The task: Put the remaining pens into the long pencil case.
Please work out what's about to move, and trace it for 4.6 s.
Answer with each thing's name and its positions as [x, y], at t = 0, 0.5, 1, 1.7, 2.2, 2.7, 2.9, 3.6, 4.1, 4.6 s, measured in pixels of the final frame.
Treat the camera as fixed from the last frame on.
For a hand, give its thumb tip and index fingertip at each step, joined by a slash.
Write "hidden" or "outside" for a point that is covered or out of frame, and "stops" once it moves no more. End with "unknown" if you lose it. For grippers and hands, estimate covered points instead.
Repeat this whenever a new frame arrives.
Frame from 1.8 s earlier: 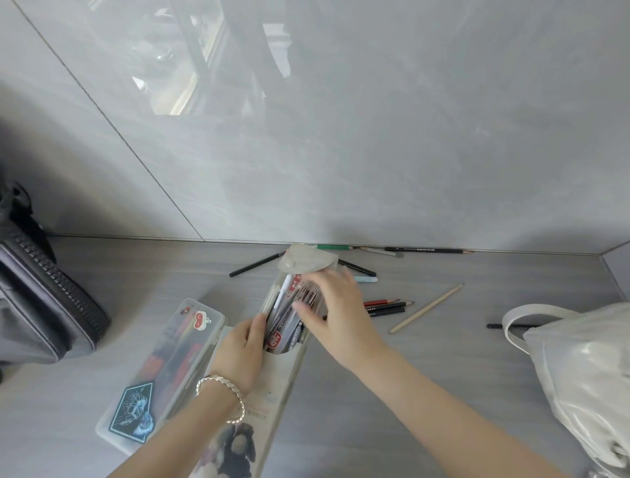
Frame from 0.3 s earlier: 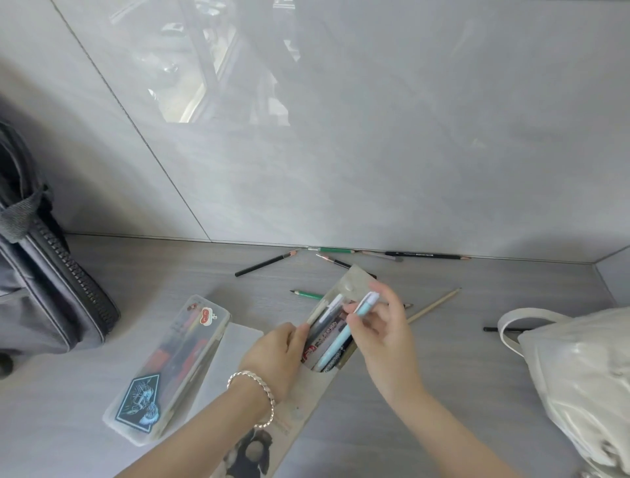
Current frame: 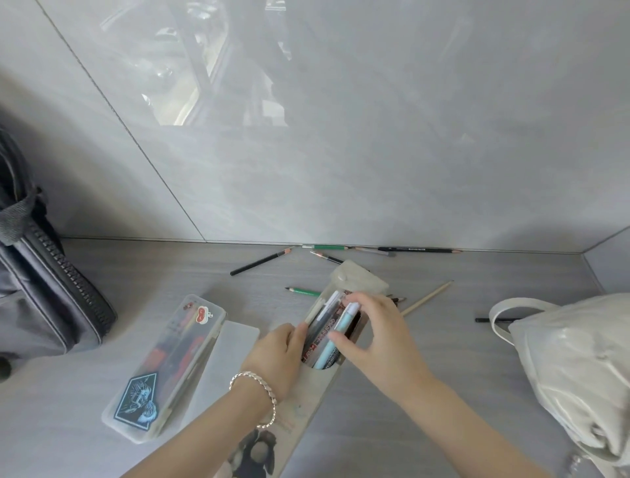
long cream pencil case with bear print: [300, 386] [313, 393] [298, 384] [307, 375] [348, 332] [351, 329] [349, 325] [343, 341] [328, 354] [325, 361]
light blue pen: [337, 334] [342, 356] [330, 329] [335, 324] [382, 318] hidden hidden hidden hidden hidden
left hand: [301, 318]/[296, 350] [315, 323]/[318, 333] [299, 299]/[298, 332] [307, 293]/[305, 328] [341, 389]/[303, 297] [321, 371]/[304, 307] [321, 373]/[303, 308] [304, 377]/[297, 308] [281, 382]/[302, 316] [291, 362]/[308, 319]
right hand: [326, 335]/[332, 302] [328, 313]/[346, 276] [349, 321]/[347, 296] [347, 311]/[368, 283] [381, 282]/[387, 284] [377, 299]/[382, 289] [393, 302]/[443, 270] [436, 305]/[451, 328] [379, 364]/[377, 347] [366, 360]/[363, 348]

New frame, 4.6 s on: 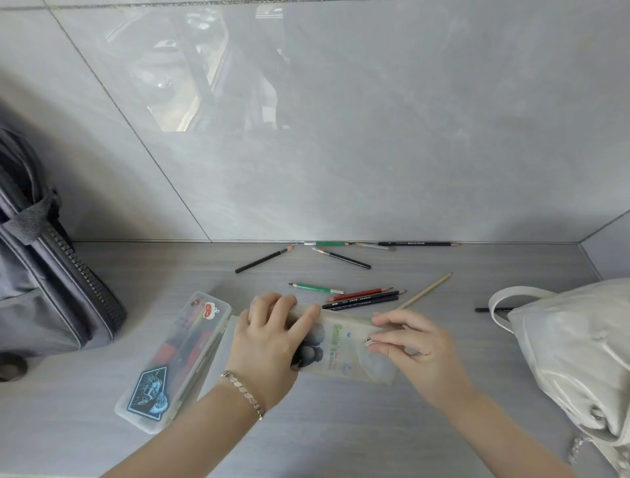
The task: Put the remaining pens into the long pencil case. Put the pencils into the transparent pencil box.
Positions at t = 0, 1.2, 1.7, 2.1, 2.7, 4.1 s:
long cream pencil case with bear print: [327, 345] [220, 291] [169, 304] stops
frosted transparent pencil box: [220, 367] [220, 367] [220, 367] [255, 367] [338, 317] [353, 307]
black pencil: [499, 309] [499, 309] [499, 309] [499, 309] [499, 309] [410, 311]
left hand: [295, 350]/[311, 307] [240, 331]/[213, 309] [217, 326]/[201, 309] [284, 348]/[249, 326] [304, 298]/[316, 281] [316, 291]/[319, 292]
right hand: [367, 344]/[363, 333] [327, 295]/[329, 272] [329, 343]/[322, 335] [322, 349]/[317, 340] [365, 299]/[339, 295] [405, 280]/[425, 283]

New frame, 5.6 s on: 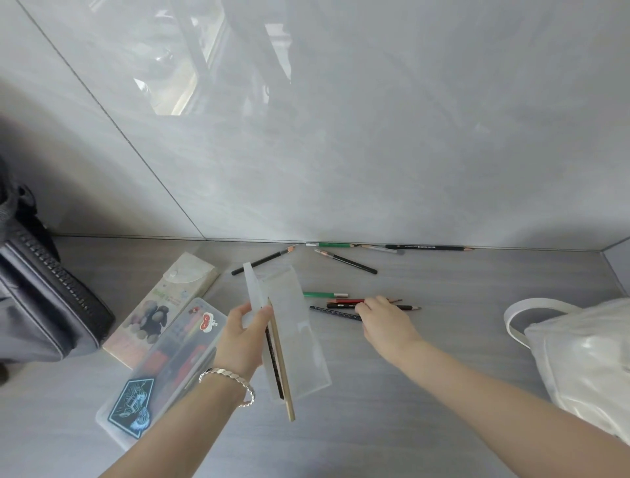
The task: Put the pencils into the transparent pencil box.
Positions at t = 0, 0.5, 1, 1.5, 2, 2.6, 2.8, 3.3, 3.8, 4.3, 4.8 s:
frosted transparent pencil box: [288, 333] [293, 336] [300, 340] [310, 354] [301, 333] [264, 315] [256, 316] [247, 322] [265, 323] [282, 308] [238, 292]
natural wood pencil: [282, 360] [284, 364] [288, 370] [293, 378] [285, 356] [250, 339] [242, 340] [232, 346] [252, 350] [267, 335] [225, 317]
black pencil: [274, 360] [275, 366] [280, 376] [286, 387] [262, 362] [239, 339] [229, 338] [216, 347] [214, 334] [213, 321] [211, 309]
pair of black pencils: [354, 311] [355, 318] [362, 317] [315, 371] [297, 342] [258, 323] [250, 321] [239, 329] [255, 332] [272, 314] [230, 295]
red pencil: [360, 301] [360, 301] [360, 301] [360, 301] [352, 301] [344, 302] [334, 292] [321, 299] [293, 284] [294, 297] [239, 284]
green pencil with white end: [321, 295] [321, 295] [321, 295] [321, 295] [321, 295] [321, 295] [321, 295] [307, 296] [294, 283] [276, 297] [234, 283]
black pencil with clear cap: [348, 262] [348, 262] [348, 262] [348, 262] [348, 262] [348, 262] [348, 262] [348, 262] [348, 262] [336, 256] [279, 260]
left hand: [277, 302]/[259, 301] [271, 304]/[261, 303] [276, 306]/[265, 304] [294, 307]/[291, 307] [284, 296]/[276, 292] [240, 286]/[233, 285] [233, 286]/[227, 289] [224, 292]/[221, 293] [246, 296]/[233, 296] [260, 279]/[252, 278] [216, 266]/[211, 267]
right hand: [368, 315]/[360, 308] [372, 325]/[367, 310] [380, 336]/[375, 328] [335, 370]/[325, 366] [352, 308]/[336, 310] [354, 309]/[342, 299] [342, 296]/[321, 295] [327, 302]/[316, 286] [288, 291]/[287, 296] [339, 256]/[334, 249] [276, 264]/[270, 246]

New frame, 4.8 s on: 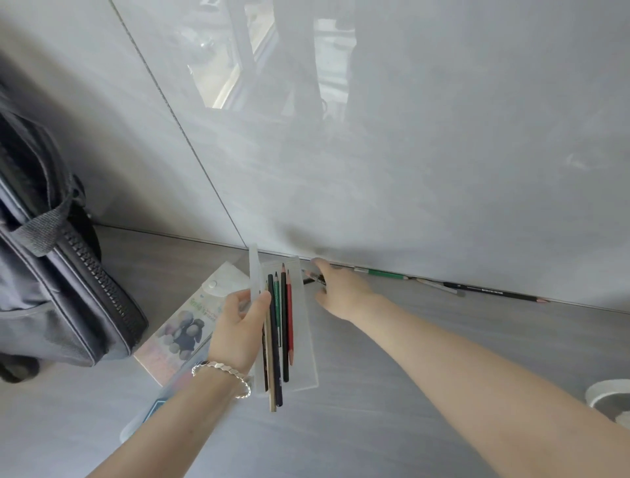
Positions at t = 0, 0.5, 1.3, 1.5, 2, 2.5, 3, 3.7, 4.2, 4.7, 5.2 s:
frosted transparent pencil box: [285, 323] [296, 341] [347, 344] [342, 339] [345, 345] [367, 348] [394, 349] [391, 347] [386, 380] [390, 403] [389, 406]
natural wood pencil: [270, 353] [280, 370] [331, 372] [326, 367] [328, 371] [349, 376] [379, 380] [374, 378] [366, 407] [371, 429] [372, 433]
black pencil: [265, 357] [276, 374] hidden hidden hidden hidden hidden [368, 375] [357, 402] [361, 434] hidden
pair of black pencils: [281, 333] [290, 351] [340, 352] [334, 348] [338, 352] [358, 357] [385, 361] [382, 359] [377, 387] [384, 408] [384, 409]
red pencil: [290, 320] [300, 338] [363, 332] [359, 328] [364, 332] [386, 336] [396, 324] [410, 307] hidden hidden hidden
green pencil with white end: [279, 309] [289, 325] [334, 321] [329, 318] [332, 320] [353, 323] [379, 321] [375, 310] [373, 328] hidden hidden
black pencil with clear cap: [311, 280] [372, 320] [354, 356] [351, 352] [356, 356] [379, 362] [411, 384] [406, 364] [408, 418] [409, 427] [411, 438]
black pencil with clear cap: [321, 280] [364, 312] [356, 343] [352, 341] [355, 345] [374, 349] [383, 350] [395, 351] [396, 368] [398, 388] [399, 410]
green pencil with silver end: [385, 274] [385, 274] [383, 273] [378, 281] [405, 307] [401, 317] [396, 328] [402, 337] [401, 344] [417, 357] [415, 354]
short gray pencil: [440, 287] [440, 287] [440, 287] [440, 287] [440, 287] [422, 283] [392, 317] [383, 338] hidden hidden hidden
long black pencil with white lettering: [495, 293] [495, 293] [495, 293] [495, 293] [495, 293] [495, 293] [495, 293] [494, 316] [396, 359] [394, 363] [389, 376]
left hand: [263, 290]/[255, 287] [275, 306]/[264, 303] [329, 305]/[308, 301] [321, 303]/[305, 299] [327, 306]/[311, 303] [347, 306]/[331, 302] [380, 310]/[361, 307] [377, 308]/[361, 305] [360, 328]/[353, 325] [372, 344]/[360, 335] [366, 338]/[354, 332]
right hand: [321, 289]/[316, 266] [370, 332]/[370, 315] [404, 287]/[393, 270] [399, 287]/[386, 270] [408, 312]/[401, 315] [443, 298]/[436, 274] [391, 327]/[386, 310] [487, 322]/[475, 309] [426, 404]/[384, 398] [364, 460]/[356, 433] outside/[388, 445]

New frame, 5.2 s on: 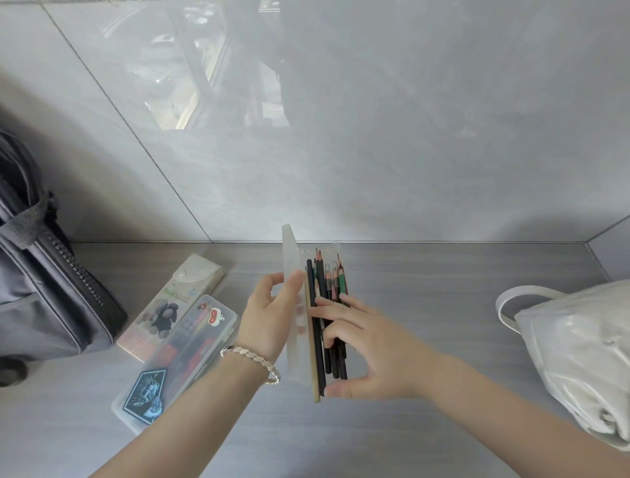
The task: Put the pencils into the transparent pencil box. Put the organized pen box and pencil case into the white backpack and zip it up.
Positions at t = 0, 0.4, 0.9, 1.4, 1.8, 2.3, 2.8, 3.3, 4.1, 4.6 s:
frosted transparent pencil box: [319, 313] [325, 314] [321, 306] [318, 274] [313, 288] [319, 308] [256, 337] [248, 354] stops
white quilted backpack: [581, 355] [581, 355] [581, 355] [581, 355] [581, 355] [581, 355] [581, 355] [581, 355] [563, 339] [462, 330]
natural wood pencil: [312, 340] [317, 334] [313, 310] [308, 274] [301, 287] hidden hidden hidden hidden hidden
pair of black pencils: [320, 321] [325, 316] [324, 307] [321, 274] [313, 289] hidden hidden hidden hidden hidden
red pencil: hidden hidden hidden [351, 249] [337, 264] hidden hidden hidden hidden hidden
green pencil with white end: hidden hidden hidden [316, 244] [310, 267] hidden hidden hidden hidden hidden
black pencil with clear cap: [332, 325] [338, 324] [338, 315] [338, 288] [330, 301] hidden hidden hidden hidden hidden
black pencil with clear cap: [340, 330] [345, 326] [344, 317] [346, 291] [336, 303] hidden hidden hidden hidden hidden
green pencil with silver end: [343, 282] [348, 287] [348, 278] [356, 288] [345, 303] hidden hidden hidden hidden hidden
short gray pencil: hidden hidden hidden [327, 311] [318, 322] hidden hidden hidden hidden hidden
long black pencil with white lettering: [324, 301] [329, 299] [331, 297] [328, 269] [320, 284] hidden hidden hidden hidden hidden
left hand: [296, 268]/[293, 272] [302, 265]/[298, 267] [297, 271]/[300, 270] [299, 270]/[291, 251] [292, 260]/[288, 254] [338, 353]/[314, 305] [267, 348]/[252, 301] [317, 341]/[317, 321] [480, 382]/[471, 364] [498, 341]/[501, 346]
right hand: [320, 386]/[326, 346] [310, 399]/[312, 317] [308, 384]/[320, 297] [310, 359]/[356, 258] [307, 372]/[340, 267] [321, 317]/[317, 343] [328, 337]/[324, 351] [369, 343]/[363, 347] outside [537, 353]/[504, 335]

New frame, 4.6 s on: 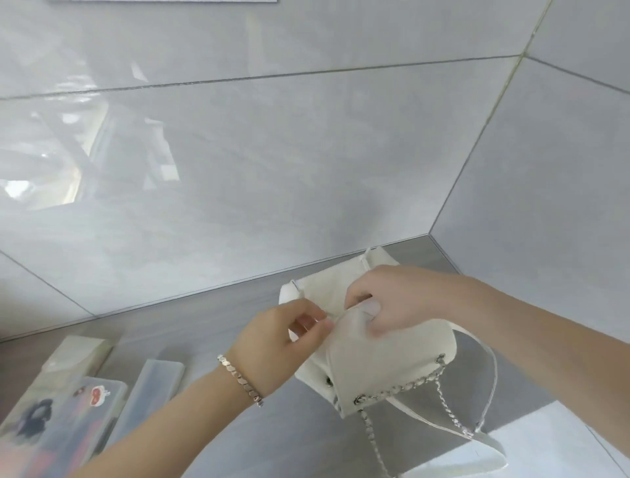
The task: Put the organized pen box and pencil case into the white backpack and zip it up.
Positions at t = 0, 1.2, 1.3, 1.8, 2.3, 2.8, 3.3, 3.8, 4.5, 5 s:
clear pen box with stickers: [71, 432] [71, 432] [71, 432] [71, 432] [71, 432] [71, 432] [71, 432] [71, 432] [71, 432] [60, 453]
white quilted backpack: [364, 330] [270, 345] [270, 346] [267, 354] [264, 354] [266, 359] [277, 348] [255, 336] [268, 366] [265, 350]
left hand: [331, 323]/[331, 326] [270, 351]/[269, 365] [270, 351]/[270, 365] [269, 387]/[261, 338] [278, 444]/[251, 358] [244, 363]/[258, 321] [258, 319]/[237, 341] [218, 248]/[191, 270] [234, 368]/[239, 311] [103, 441]/[75, 395]
right hand: [368, 324]/[342, 318] [282, 362]/[287, 366] [289, 363]/[286, 363] [291, 378]/[308, 390] [272, 362]/[292, 366] [226, 266]/[243, 254] [283, 398]/[274, 381] [302, 365]/[294, 368] [264, 316]/[265, 299] [256, 302]/[267, 293]

